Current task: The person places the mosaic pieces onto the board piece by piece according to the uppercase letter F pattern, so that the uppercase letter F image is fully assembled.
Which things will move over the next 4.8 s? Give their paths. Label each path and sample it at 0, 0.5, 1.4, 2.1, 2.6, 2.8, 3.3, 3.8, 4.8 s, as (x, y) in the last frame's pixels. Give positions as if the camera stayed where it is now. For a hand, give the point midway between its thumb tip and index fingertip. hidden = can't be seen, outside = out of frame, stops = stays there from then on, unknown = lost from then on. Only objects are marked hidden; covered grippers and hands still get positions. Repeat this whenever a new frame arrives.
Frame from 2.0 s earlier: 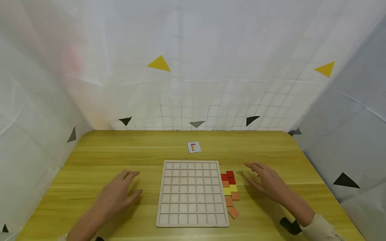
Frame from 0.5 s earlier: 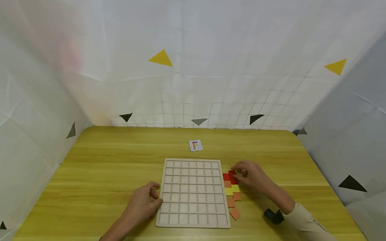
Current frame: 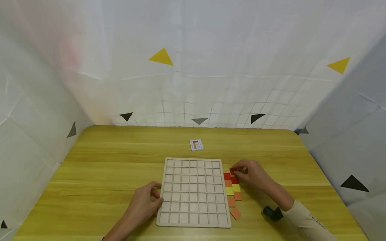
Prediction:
red square tile: (233, 171) (233, 170) (234, 169) (229, 167) (223, 167) (220, 166) (214, 168) (208, 168) (198, 168)
right hand: (237, 172) (236, 172) (236, 171) (230, 168) (224, 168) (222, 168) (215, 169) (210, 169) (200, 169)

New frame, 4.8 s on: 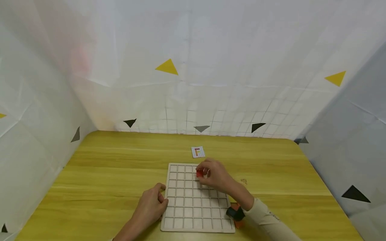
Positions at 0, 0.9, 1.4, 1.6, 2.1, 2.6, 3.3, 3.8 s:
red square tile: (200, 174) (192, 175) (189, 175) (189, 175) (189, 173) stops
right hand: (202, 175) (194, 177) (191, 176) (191, 175) (191, 175) (191, 174) (192, 173) (208, 170)

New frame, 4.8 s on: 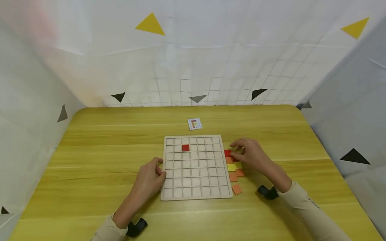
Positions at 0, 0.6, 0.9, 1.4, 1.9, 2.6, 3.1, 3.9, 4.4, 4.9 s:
red square tile: (228, 153) (229, 150) (229, 151) (229, 149) (229, 149) (221, 147) (215, 146) (206, 146) (201, 145) (198, 145)
right hand: (234, 151) (233, 151) (232, 152) (232, 151) (231, 150) (223, 149) (217, 147) (208, 147) (204, 147) (201, 147)

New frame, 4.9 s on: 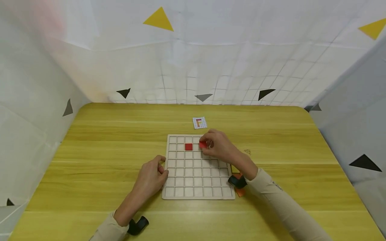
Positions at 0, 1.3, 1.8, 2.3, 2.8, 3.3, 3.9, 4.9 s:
right hand: (205, 146) (200, 148) (206, 143) (221, 139) (232, 144) (239, 151) (242, 155) (243, 154)

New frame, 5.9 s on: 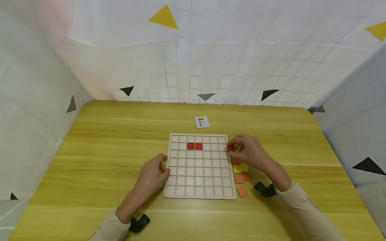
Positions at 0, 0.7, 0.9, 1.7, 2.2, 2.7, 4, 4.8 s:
red square tile: (231, 148) (224, 147) (222, 147) (213, 146) (209, 146) stops
right hand: (232, 151) (225, 150) (223, 149) (215, 148) (211, 147) (209, 148) (219, 149) (238, 155)

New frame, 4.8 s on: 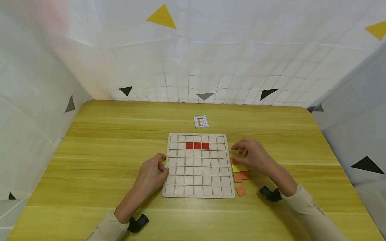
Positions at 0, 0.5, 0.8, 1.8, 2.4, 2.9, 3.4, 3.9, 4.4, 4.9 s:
orange square tile: (235, 161) (234, 159) (234, 159) (235, 155) (227, 154) (219, 154) (214, 154) (210, 154) (207, 153) (202, 154)
right hand: (236, 155) (237, 155) (237, 158) (236, 157) (229, 156) (221, 156) (217, 155) (213, 155) (209, 155) (206, 155)

